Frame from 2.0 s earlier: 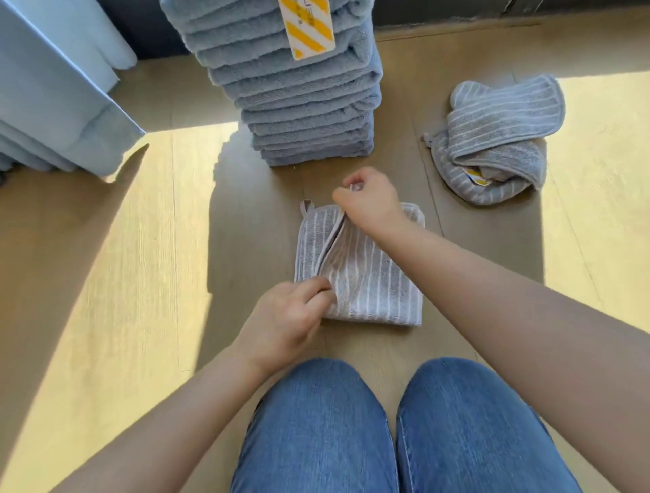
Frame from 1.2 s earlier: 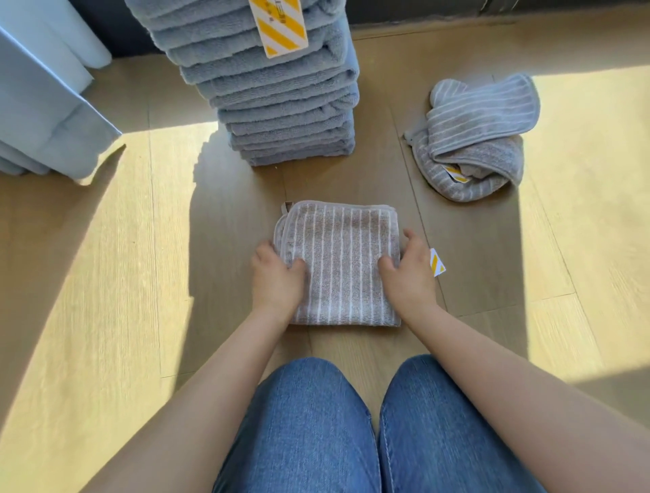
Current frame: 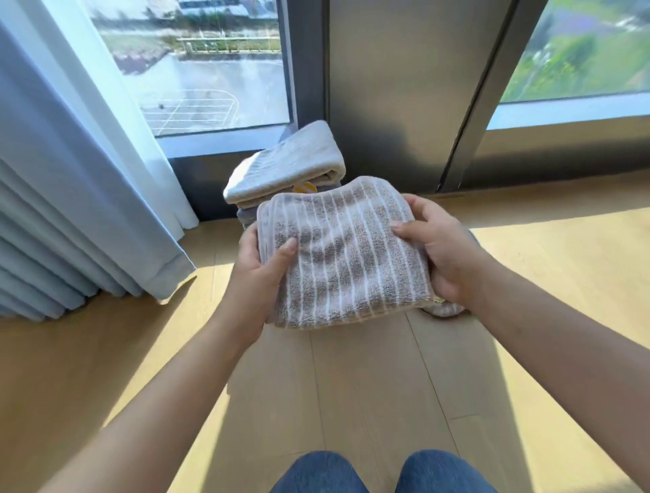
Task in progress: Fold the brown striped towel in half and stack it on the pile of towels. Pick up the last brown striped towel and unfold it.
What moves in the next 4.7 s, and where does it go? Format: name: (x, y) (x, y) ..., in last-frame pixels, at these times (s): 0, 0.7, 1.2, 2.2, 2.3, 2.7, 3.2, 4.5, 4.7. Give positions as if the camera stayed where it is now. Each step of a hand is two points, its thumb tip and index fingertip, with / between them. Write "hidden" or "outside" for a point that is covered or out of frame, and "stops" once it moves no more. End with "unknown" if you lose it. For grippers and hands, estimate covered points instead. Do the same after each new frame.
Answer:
brown striped towel: (345, 254) (288, 118) (294, 147) (304, 176) (308, 178) (309, 180) (301, 157) (294, 160) (294, 160)
brown striped towel: (447, 307) (447, 307) (447, 307) (447, 307) (447, 307) (447, 307) (447, 307) (449, 277) (444, 292)
left hand: (292, 234)/(280, 214) (225, 97)/(234, 98) (241, 154)/(240, 130) (279, 171)/(259, 159) (284, 171)/(263, 157) (287, 176)/(265, 161) (261, 146)/(252, 142) (412, 261)/(410, 239) (413, 289)/(412, 263)
right hand: (387, 224)/(386, 198) (324, 101)/(329, 68) (335, 123)/(324, 90) (312, 163)/(322, 141) (319, 164)/(328, 143) (321, 172)/(330, 149) (345, 156)/(345, 132) (460, 313)/(451, 300) (447, 331)/(439, 326)

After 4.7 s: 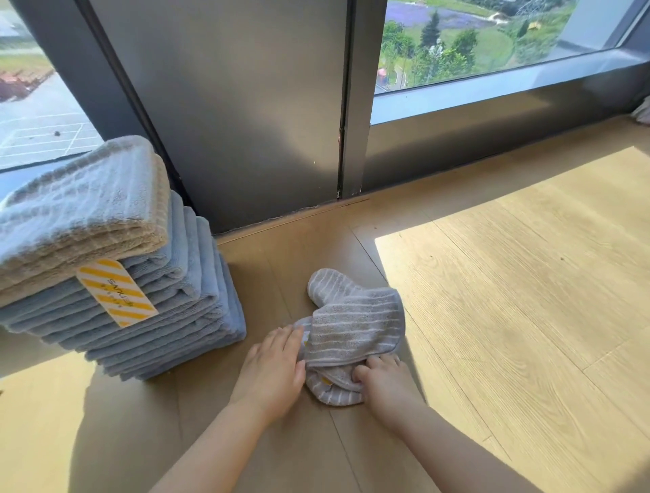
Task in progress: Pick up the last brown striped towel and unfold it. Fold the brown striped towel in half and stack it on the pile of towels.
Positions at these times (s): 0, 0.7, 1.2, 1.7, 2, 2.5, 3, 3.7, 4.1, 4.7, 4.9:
brown striped towel: (350, 333) (293, 463) (301, 469) (202, 488) outside outside (151, 438) outside (284, 489) (283, 482) (283, 482)
left hand: (304, 347)/(302, 310) (238, 394)/(245, 363) (226, 433)/(224, 435) (41, 410)/(26, 440) outside outside outside outside (146, 451)/(142, 469) (257, 470)/(241, 417) (236, 477)/(224, 420)
right hand: (360, 384)/(352, 377) (340, 437)/(341, 426) (349, 412)/(354, 425) (385, 346)/(369, 355) outside/(428, 398) (397, 253)/(388, 265) outside/(401, 395) (395, 442)/(398, 461) (365, 385)/(370, 396) (273, 477)/(276, 440) (280, 462)/(294, 422)

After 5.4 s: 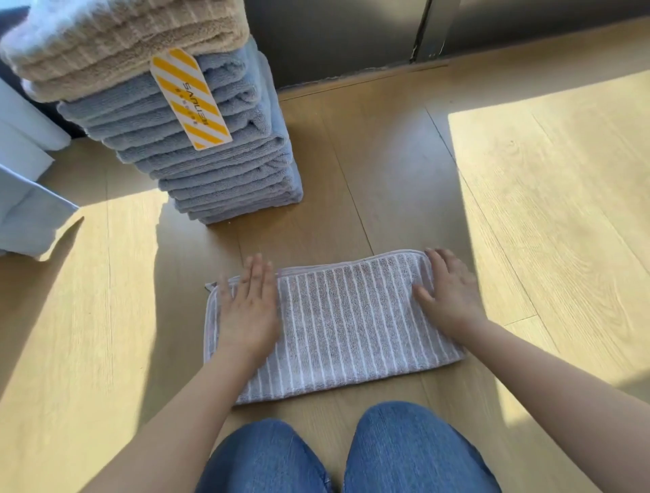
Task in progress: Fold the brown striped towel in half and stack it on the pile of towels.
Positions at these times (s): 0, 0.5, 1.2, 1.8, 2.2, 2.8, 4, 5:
brown striped towel: (335, 323) (315, 327) (345, 323) (318, 342) (315, 337) (323, 336) (311, 345) (314, 350)
left hand: (270, 294)/(263, 251) (450, 350)/(459, 339) (370, 394)/(378, 400) (284, 355)/(278, 358) (298, 329)/(281, 281) (357, 322)/(349, 273) (269, 332)/(259, 314) (267, 354)/(246, 302)
right hand: (415, 277)/(428, 246) (424, 277)/(439, 278) (372, 250)/(372, 234) (292, 297)/(284, 274) (326, 315)/(341, 273) (396, 292)/(413, 265) (326, 364)/(325, 305) (367, 342)/(361, 279)

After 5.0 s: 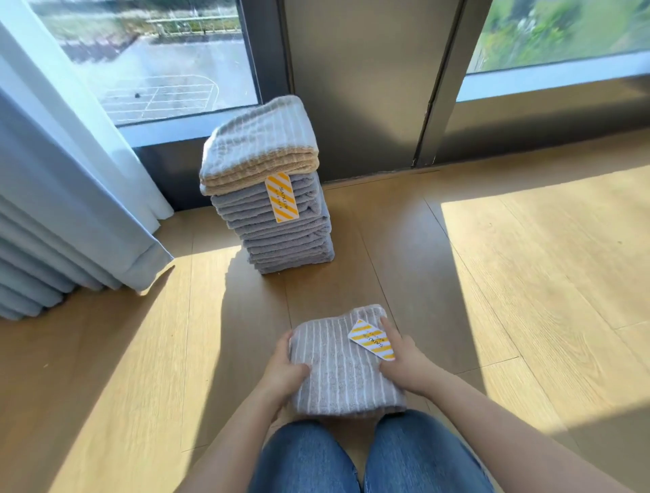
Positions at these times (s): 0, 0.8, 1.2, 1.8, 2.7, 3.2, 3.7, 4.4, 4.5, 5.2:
brown striped towel: (260, 139) (260, 139) (260, 139) (260, 139) (260, 139) (260, 139) (293, 165) (498, 159) (529, 160) (637, 164)
brown striped towel: (343, 364) (345, 366) (336, 290) (246, 118) (259, 132) (259, 132) (285, 133) (495, 126) (526, 126) (620, 132)
pile of folded blue towels: (278, 222) (278, 222) (278, 222) (278, 222) (278, 222) (278, 222) (302, 215) (471, 212) (494, 214) (566, 226)
left hand: (308, 364)/(293, 327) (319, 387)/(319, 373) (294, 300)/(314, 271) (205, 131)/(198, 104) (165, 149)/(183, 152) (227, 223)/(236, 238) (266, 226)/(281, 236) (420, 223)/(437, 230) (440, 225)/(459, 230) (500, 238)/(498, 243)
right hand: (383, 361)/(378, 314) (390, 369)/(370, 344) (384, 280)/(365, 247) (291, 114)/(281, 84) (331, 125)/(334, 113) (329, 211)/(329, 217) (347, 221)/(334, 225) (508, 218)/(486, 222) (528, 222)/(505, 226) (603, 246)/(585, 244)

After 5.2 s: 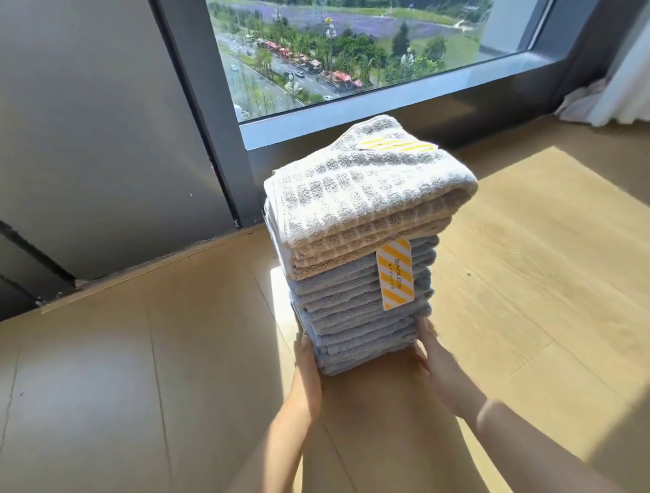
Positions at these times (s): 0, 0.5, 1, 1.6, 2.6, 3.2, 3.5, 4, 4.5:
brown striped towel: (368, 236) (343, 252) (346, 253) hidden hidden hidden (363, 140) (362, 105) (343, 117)
brown striped towel: (368, 181) (371, 188) (376, 200) (372, 210) (372, 210) (357, 191) (344, 139) (322, 104) (319, 103)
pile of folded blue towels: (361, 305) (358, 308) (362, 324) (360, 336) (360, 343) (365, 302) (351, 250) (331, 207) (329, 207)
left hand: (303, 328)/(318, 325) (327, 357)/(315, 319) (339, 385)/(313, 330) (342, 391)/(311, 347) (352, 379)/(315, 353) (335, 335)/(322, 328) (333, 297)/(316, 274) (318, 267)/(317, 256) (318, 261)/(316, 262)
right hand: (422, 311)/(414, 304) (397, 337)/(403, 320) (396, 334)/(396, 326) (391, 339)/(396, 329) (394, 359)/(394, 343) (394, 313)/(398, 318) (383, 276)/(380, 282) (367, 241)/(362, 238) (364, 248)/(364, 232)

